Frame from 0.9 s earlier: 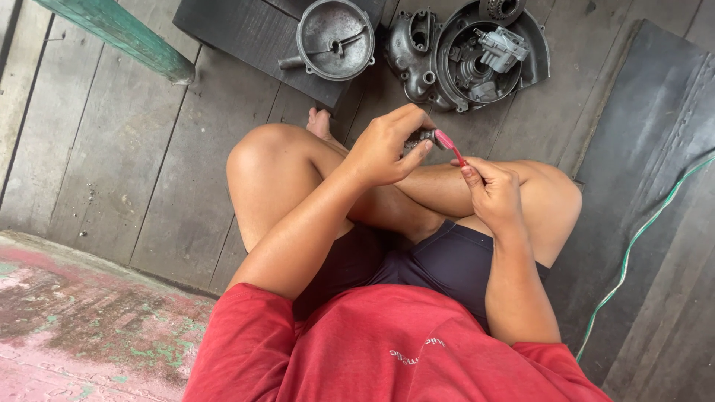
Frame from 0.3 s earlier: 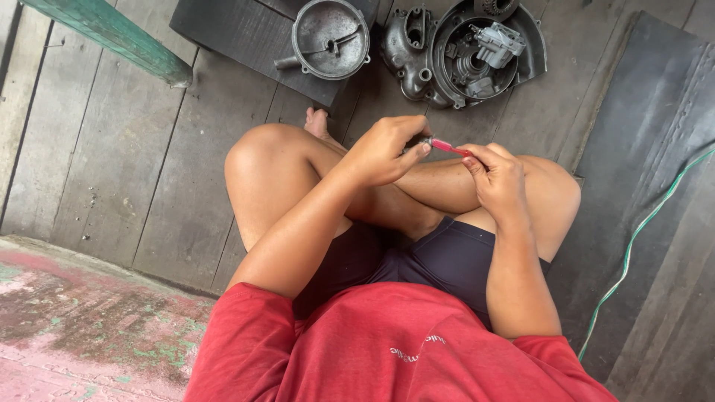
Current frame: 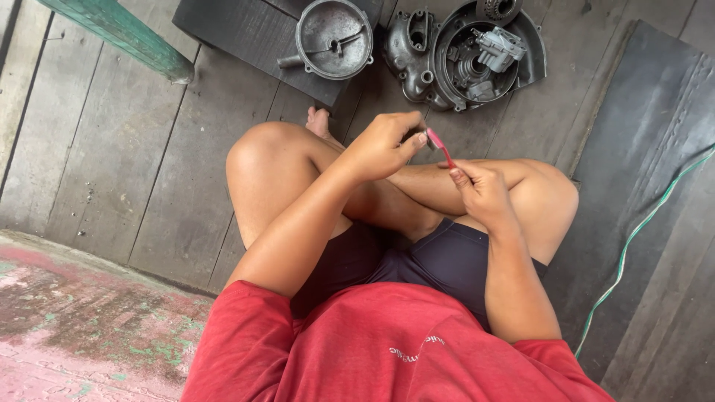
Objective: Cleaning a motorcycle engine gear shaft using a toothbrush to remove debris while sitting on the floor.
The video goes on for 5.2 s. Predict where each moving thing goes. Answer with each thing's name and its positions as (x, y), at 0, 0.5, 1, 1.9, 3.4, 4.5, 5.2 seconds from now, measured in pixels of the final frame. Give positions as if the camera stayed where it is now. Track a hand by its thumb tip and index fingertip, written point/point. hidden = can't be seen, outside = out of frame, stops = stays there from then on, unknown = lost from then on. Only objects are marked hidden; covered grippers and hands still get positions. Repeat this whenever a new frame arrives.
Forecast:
red toothbrush: (447, 155) (490, 145) (477, 153) (439, 160) (455, 150) (457, 149) (443, 153)
small metal gear shaft: (413, 136) (430, 121) (432, 134) (433, 146) (424, 134) (424, 129) (417, 116)
left hand: (423, 136)/(423, 139) (442, 122)/(442, 113) (446, 138)/(453, 127) (445, 142)/(445, 143) (439, 132)/(440, 131) (439, 134)/(438, 130) (431, 120)/(429, 115)
right hand: (450, 166)/(439, 164) (493, 153)/(464, 157) (465, 158)/(459, 148) (430, 166)/(423, 169) (462, 152)/(449, 150) (462, 153)/(448, 148) (444, 160)/(436, 153)

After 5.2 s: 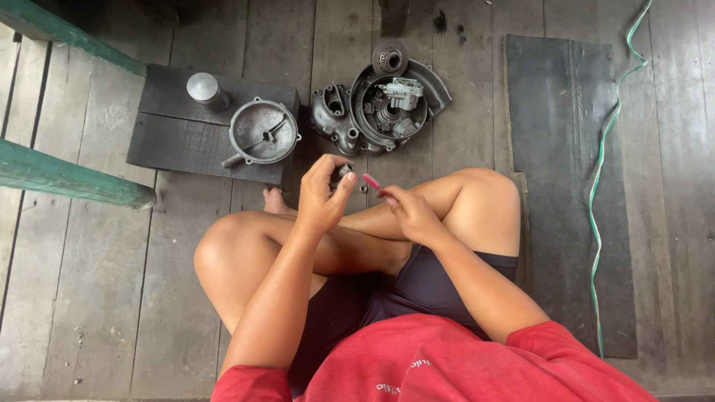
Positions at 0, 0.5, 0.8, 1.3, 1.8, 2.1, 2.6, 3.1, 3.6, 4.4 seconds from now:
red toothbrush: (384, 193) (396, 223) (402, 227) (428, 203) (429, 199) (411, 218) (400, 232) (432, 218) (440, 184) (380, 143)
small metal gear shaft: (341, 174) (342, 173) (341, 176) (342, 176) (340, 176) (342, 174) (340, 174) (340, 176) (348, 181) (351, 136)
left hand: (352, 173)/(351, 170) (350, 173)/(350, 169) (350, 174)/(350, 170) (351, 175)/(352, 170) (348, 174)/(349, 169) (349, 175)/(350, 170) (350, 173)/(349, 167) (350, 175)/(350, 169) (358, 181)/(359, 176) (364, 134)/(363, 132)
right hand: (388, 198)/(379, 194) (400, 228)/(399, 230) (403, 230)/(399, 232) (432, 211)/(424, 205) (429, 207)/(424, 200) (409, 226)/(405, 224) (401, 233)/(396, 233) (425, 218)/(419, 214) (434, 189)/(423, 190) (387, 138)/(377, 157)

